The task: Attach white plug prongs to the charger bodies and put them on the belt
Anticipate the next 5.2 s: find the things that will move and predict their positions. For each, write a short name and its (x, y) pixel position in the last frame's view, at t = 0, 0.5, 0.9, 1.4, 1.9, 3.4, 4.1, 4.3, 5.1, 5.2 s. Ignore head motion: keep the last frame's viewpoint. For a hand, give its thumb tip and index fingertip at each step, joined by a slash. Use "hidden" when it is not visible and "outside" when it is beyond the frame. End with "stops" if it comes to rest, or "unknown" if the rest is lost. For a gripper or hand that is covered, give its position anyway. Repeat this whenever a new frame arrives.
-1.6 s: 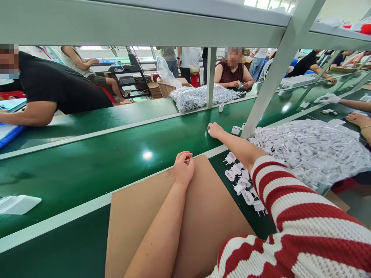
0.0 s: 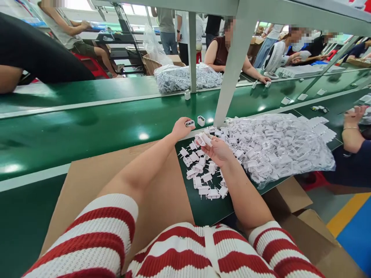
white charger body: (190, 124) (142, 188) (125, 201) (127, 200) (137, 188) (104, 136) (87, 144) stops
white charger body: (201, 120) (201, 120) (201, 120) (201, 120) (201, 120) (201, 120) (145, 143) (162, 172) (161, 180) (162, 179)
white plug prong cap: (201, 140) (136, 192) (107, 208) (126, 199) (135, 187) (101, 132) (79, 140) stops
white plug prong cap: hidden hidden hidden hidden hidden (184, 154) (179, 155) (172, 162) (159, 178) (159, 177)
left hand: (193, 128)/(191, 123) (171, 183)/(167, 170) (167, 184)/(165, 184) (166, 184)/(163, 186) (166, 177)/(165, 174) (126, 134)/(120, 131) (153, 146)/(153, 140) (168, 173)/(170, 165) (171, 182)/(172, 178) (172, 182)/(170, 179)
right hand: (202, 139)/(202, 136) (173, 176)/(170, 169) (162, 178)/(156, 175) (169, 174)/(165, 176) (170, 169)/(165, 159) (191, 161)/(183, 155) (178, 153)/(180, 150) (174, 162)/(175, 155) (166, 176)/(160, 171) (166, 174)/(160, 170)

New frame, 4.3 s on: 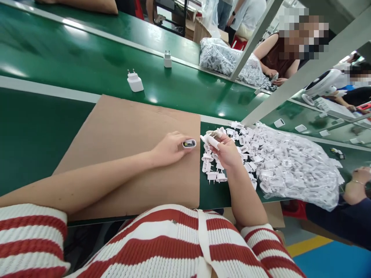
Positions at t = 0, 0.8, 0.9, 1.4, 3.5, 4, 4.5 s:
white charger body: (189, 144) (187, 150) (188, 150) (185, 151) (170, 86) (157, 84) (157, 84)
white plug prong cap: (205, 139) (186, 148) (187, 147) (185, 149) (169, 80) (155, 78) (155, 78)
left hand: (191, 147)/(194, 140) (193, 156)/(192, 153) (193, 156)/(190, 153) (193, 156)/(188, 154) (175, 93)/(176, 91) (188, 130)/(186, 122) (195, 135)/(194, 133)
right hand: (207, 140)/(207, 134) (191, 149)/(187, 141) (193, 147)/(188, 141) (192, 148)/(188, 146) (198, 148)/(202, 140) (193, 144)/(197, 139) (204, 138)/(204, 138)

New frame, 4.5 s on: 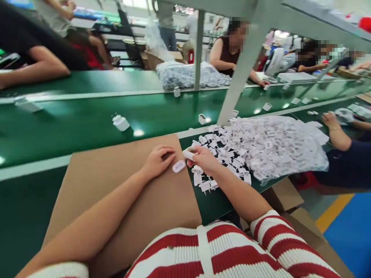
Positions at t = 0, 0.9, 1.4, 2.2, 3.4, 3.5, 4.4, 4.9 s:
white charger body: (202, 119) (202, 119) (186, 119) (181, 167) (166, 175) (162, 174) (138, 125) (13, 168)
white charger body: hidden hidden (162, 132) (162, 132) (162, 132) (162, 132) (162, 132) (167, 138)
white plug prong cap: (179, 166) (183, 163) (184, 153) (149, 178) (136, 185) (134, 185) (134, 121) outside
left hand: (176, 153)/(177, 152) (177, 142)/(176, 137) (187, 125)/(186, 121) (177, 174)/(176, 172) (176, 175)/(173, 176) (176, 174)/(173, 176) (154, 119)/(141, 115) (175, 138)/(174, 133)
right hand: (182, 155)/(184, 153) (183, 163)/(184, 155) (185, 152)/(187, 148) (175, 168)/(169, 165) (181, 168)/(171, 172) (180, 169)/(170, 172) (201, 153)/(191, 144) (190, 145)/(189, 141)

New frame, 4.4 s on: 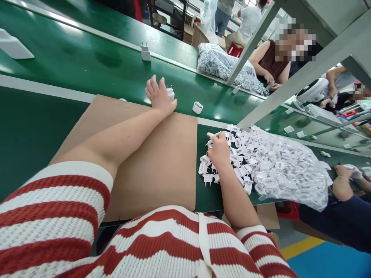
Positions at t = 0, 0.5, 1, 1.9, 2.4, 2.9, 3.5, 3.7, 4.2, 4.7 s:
white charger body: (170, 94) (65, 83) stops
white charger body: (198, 107) (200, 119) (177, 147) (168, 148) (167, 149) (161, 155) (169, 121) (172, 100) (88, 76) (88, 76)
white charger body: hidden (201, 112) (201, 112) (201, 112) (201, 112) (201, 112) (201, 112) (201, 112) (200, 107) (187, 156)
white plug prong cap: (170, 90) (55, 74) stops
white plug prong cap: (211, 142) (224, 140) (180, 145) (174, 146) (171, 146) (165, 153) (170, 121) (174, 98) (77, 66) (77, 66)
white plug prong cap: hidden hidden hidden hidden hidden hidden (205, 166) (207, 157) (214, 147) (198, 149)
left hand: (183, 96)/(172, 87) (196, 122)/(196, 117) (193, 150)/(190, 147) (192, 150)/(189, 150) (191, 150)/(187, 149) (193, 150)/(187, 149) (182, 118)/(180, 112) (174, 101)/(169, 95) (198, 110)/(195, 108) (191, 160)/(192, 152)
right hand: (214, 146)/(207, 134) (211, 134)/(209, 130) (197, 143)/(195, 139) (199, 144)/(192, 144) (199, 144)/(192, 142) (199, 143)/(193, 144) (213, 166)/(204, 167) (206, 158)/(206, 157) (208, 149)/(213, 139) (202, 151)/(198, 140)

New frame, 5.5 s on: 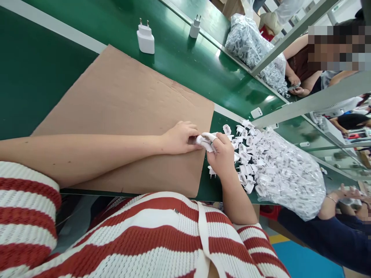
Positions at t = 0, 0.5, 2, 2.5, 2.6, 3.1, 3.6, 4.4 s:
white charger body: (195, 141) (200, 141) (188, 65) stops
white charger body: (256, 113) (256, 113) (239, 102) (226, 135) (224, 148) (206, 143) (201, 141) (213, 99)
white plug prong cap: (201, 140) (202, 141) (189, 55) stops
white plug prong cap: hidden hidden (287, 151) (275, 144) (259, 144) (215, 141) (207, 140) (216, 94)
left hand: (203, 147)/(199, 144) (204, 147)/(198, 144) (232, 107)/(237, 97) (209, 134)/(210, 128) (206, 146)/(207, 137) (206, 149)/(202, 144) (206, 147)/(201, 146) (207, 106)/(202, 98)
right hand: (207, 141)/(203, 136) (210, 141)/(203, 141) (237, 131)/(235, 131) (231, 140)/(231, 130) (224, 139)/(225, 130) (212, 143)/(208, 137) (211, 142)/(204, 140) (228, 135)/(228, 127)

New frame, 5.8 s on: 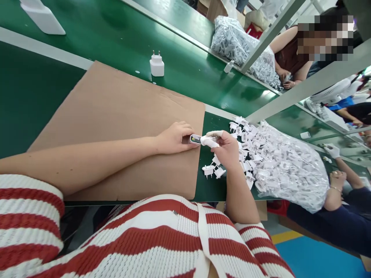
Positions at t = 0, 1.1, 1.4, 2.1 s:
white plug prong cap: (205, 141) (194, 138) stops
right hand: (205, 140)/(207, 136) (201, 138)/(196, 133) (200, 137)/(196, 132) (202, 139)/(198, 136)

